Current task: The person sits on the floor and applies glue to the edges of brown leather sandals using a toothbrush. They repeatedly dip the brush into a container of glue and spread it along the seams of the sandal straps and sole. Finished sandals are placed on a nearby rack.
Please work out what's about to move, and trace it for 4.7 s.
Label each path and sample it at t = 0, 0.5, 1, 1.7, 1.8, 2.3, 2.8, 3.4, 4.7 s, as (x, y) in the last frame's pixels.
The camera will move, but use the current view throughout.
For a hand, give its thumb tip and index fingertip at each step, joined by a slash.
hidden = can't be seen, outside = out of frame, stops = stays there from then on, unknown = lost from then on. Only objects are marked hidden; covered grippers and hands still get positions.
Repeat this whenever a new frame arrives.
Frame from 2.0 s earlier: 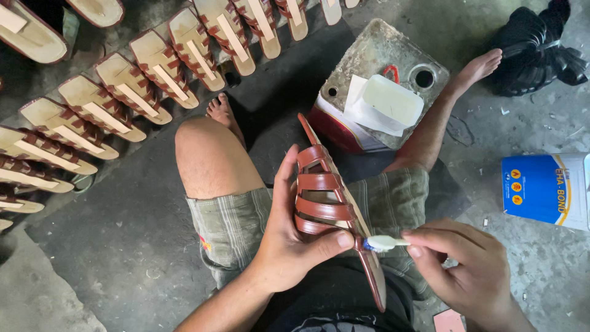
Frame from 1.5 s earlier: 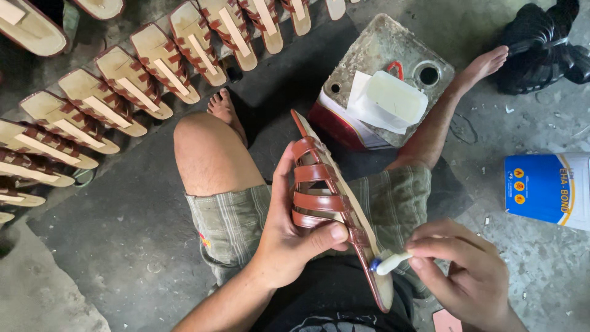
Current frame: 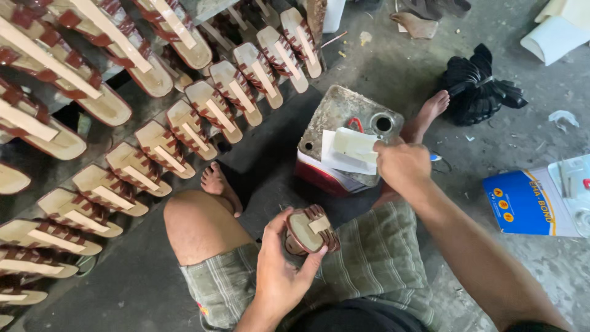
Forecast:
white and blue toothbrush: (398, 150) (372, 235) (355, 256) (357, 242) (359, 248) (374, 224) (369, 233) (368, 250) (367, 247)
brown leather strap sandal: (310, 232) (308, 228) (311, 223) (323, 244) (323, 245) (331, 269) (325, 280) (320, 282) (316, 275)
left hand: (320, 249)/(287, 212) (313, 243)/(299, 244) (320, 242)/(314, 246) (329, 263)/(317, 235) (329, 263)/(317, 231) (325, 279)/(323, 226) (321, 281)/(323, 225) (315, 269)/(317, 215) (310, 266)/(306, 210)
right hand: (381, 157)/(377, 151) (375, 240)/(367, 229) (353, 261)/(351, 249) (359, 246)/(358, 236) (358, 250)/(359, 241) (372, 227)/(371, 216) (366, 235)/(367, 227) (367, 249)/(369, 243) (369, 249)/(364, 241)

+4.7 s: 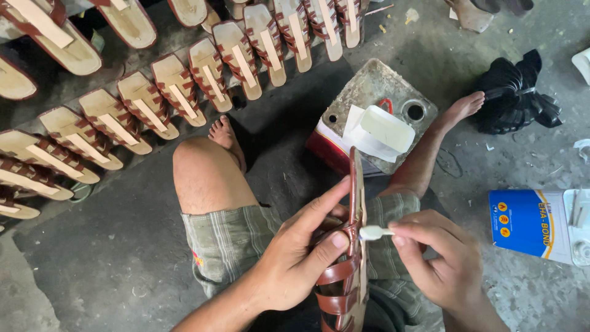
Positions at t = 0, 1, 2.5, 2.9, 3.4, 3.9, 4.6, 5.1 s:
white and blue toothbrush: (398, 232) (426, 141) (398, 239) (397, 245) (397, 251) (398, 253) (401, 261) (400, 249)
brown leather strap sandal: (348, 251) (329, 228) (347, 224) (344, 224) (345, 221) (340, 217) (341, 215) (337, 207)
left hand: (345, 240)/(349, 181) (310, 216)/(324, 191) (345, 240)/(348, 228) (343, 238)/(347, 224) (344, 238)/(348, 224) (338, 228)/(344, 213) (341, 230)/(345, 215) (336, 227)/(338, 213)
right hand: (399, 235)/(398, 226) (409, 138)/(408, 133) (397, 236)/(398, 230) (396, 243)/(398, 237) (393, 249)/(396, 243) (399, 252)/(402, 245) (400, 260)/(401, 255) (400, 251)/(398, 242)

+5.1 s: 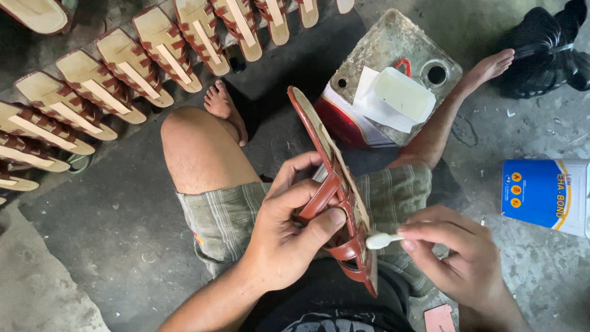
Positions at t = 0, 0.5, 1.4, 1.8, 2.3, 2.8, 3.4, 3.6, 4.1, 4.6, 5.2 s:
white and blue toothbrush: (406, 236) (403, 238) (401, 244) (393, 237) (461, 232) (340, 230) outside outside outside outside (403, 176)
brown leather strap sandal: (337, 196) (337, 198) (335, 202) (327, 196) (312, 233) (284, 193) outside outside outside stops
brown leather strap sandal: hidden hidden hidden hidden hidden hidden hidden hidden hidden outside (296, 193)
left hand: (337, 218)/(339, 202) (336, 214)/(339, 200) (331, 206)/(334, 195) (322, 208)/(327, 199) (313, 190)/(345, 192) (292, 129)/(324, 152) (306, 113)/(296, 101) (306, 113)/(296, 102) (302, 118)/(291, 108) (291, 92)/(280, 75) (251, 159)/(285, 140)
right hand: (406, 238)/(404, 229) (400, 239)/(402, 231) (403, 245)/(407, 237) (394, 242)/(393, 229) (402, 228)/(431, 207) (324, 227)/(338, 206) outside outside unknown

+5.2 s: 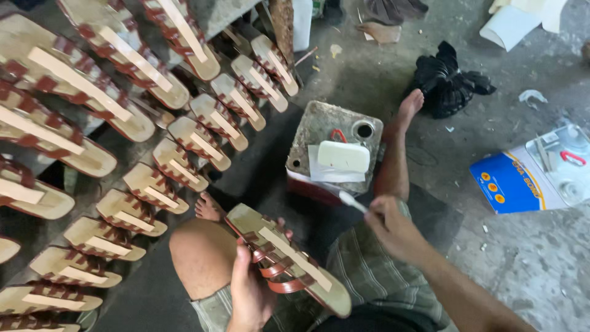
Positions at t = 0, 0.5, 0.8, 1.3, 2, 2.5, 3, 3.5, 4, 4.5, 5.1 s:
white and blue toothbrush: (369, 212) (381, 164) (388, 193) (367, 246) (367, 255) (370, 257) (372, 255) (378, 258) (381, 261) (383, 247) (380, 257)
brown leather strap sandal: (286, 260) (316, 270) (308, 243) (311, 229) (323, 235) (341, 260) (344, 264) (344, 272) (356, 298) (337, 291) (339, 291)
left hand: (240, 246)/(264, 220) (320, 277)/(289, 238) (328, 266)/(284, 235) (337, 265)/(332, 258) (346, 274)/(337, 266) (361, 290)/(332, 253) (367, 306)/(330, 248) (369, 314)/(327, 238) (361, 326)/(331, 236) (320, 279)/(317, 228) (320, 270)/(314, 227)
right hand: (369, 216)/(374, 207) (378, 169)/(370, 162) (391, 198)/(381, 190) (371, 251)/(364, 241) (370, 259)/(366, 249) (374, 261)/(373, 253) (376, 257)/(375, 249) (382, 258)/(381, 252) (383, 259)/(381, 253) (386, 252)/(381, 242) (385, 256)/(379, 251)

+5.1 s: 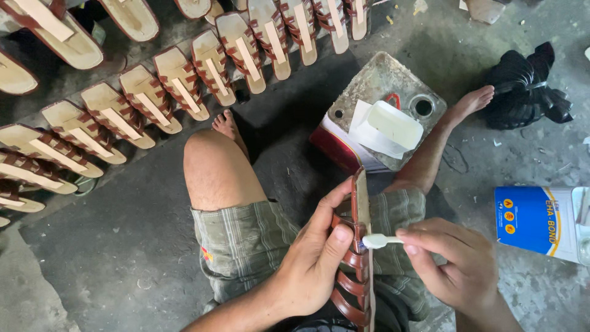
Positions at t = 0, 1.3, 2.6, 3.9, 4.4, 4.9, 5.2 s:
white and blue toothbrush: (403, 240) (397, 205) (401, 226) (392, 239) (392, 248) (403, 254) (400, 250)
brown leather strap sandal: (357, 256) (337, 250) (347, 241) (359, 248) (356, 244) (359, 241) (359, 237)
left hand: (347, 228)/(349, 183) (305, 202)/(337, 185) (337, 220)/(329, 178) (348, 233)/(336, 188) (348, 234)/(332, 184) (367, 282)/(338, 182) (364, 281)/(336, 179)
right hand: (408, 241)/(406, 234) (407, 206)/(404, 194) (402, 234)/(402, 224) (393, 243)/(393, 232) (392, 247)/(393, 238) (401, 253)/(404, 246) (399, 250)/(402, 242)

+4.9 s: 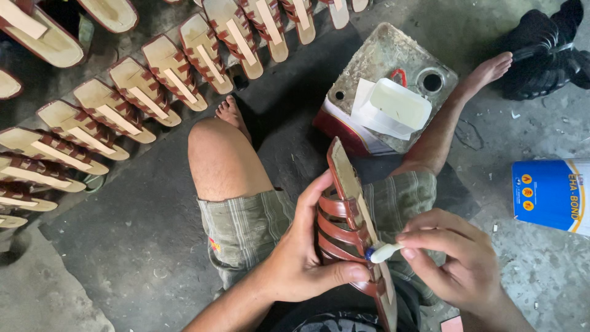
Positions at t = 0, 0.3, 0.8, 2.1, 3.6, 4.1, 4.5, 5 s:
white and blue toothbrush: (404, 245) (401, 242) (403, 248) (412, 238) (387, 213) (390, 223) (396, 239) (403, 226)
brown leather strap sandal: (355, 235) (354, 232) (351, 234) (340, 171) (336, 193) (338, 194) (329, 188) (343, 197)
left hand: (363, 279)/(331, 174) (361, 277)/(328, 171) (348, 247)/(319, 168) (302, 193)/(311, 150) (340, 230)/(351, 214) (343, 235)/(354, 223) (335, 220)/(348, 207) (349, 234)/(359, 221)
right hand: (402, 244)/(405, 237) (401, 241)/(402, 233) (406, 247)/(406, 240) (382, 245)/(371, 228) (384, 221)/(383, 210) (391, 227)/(390, 217) (396, 239)/(395, 233) (406, 230)/(405, 220)

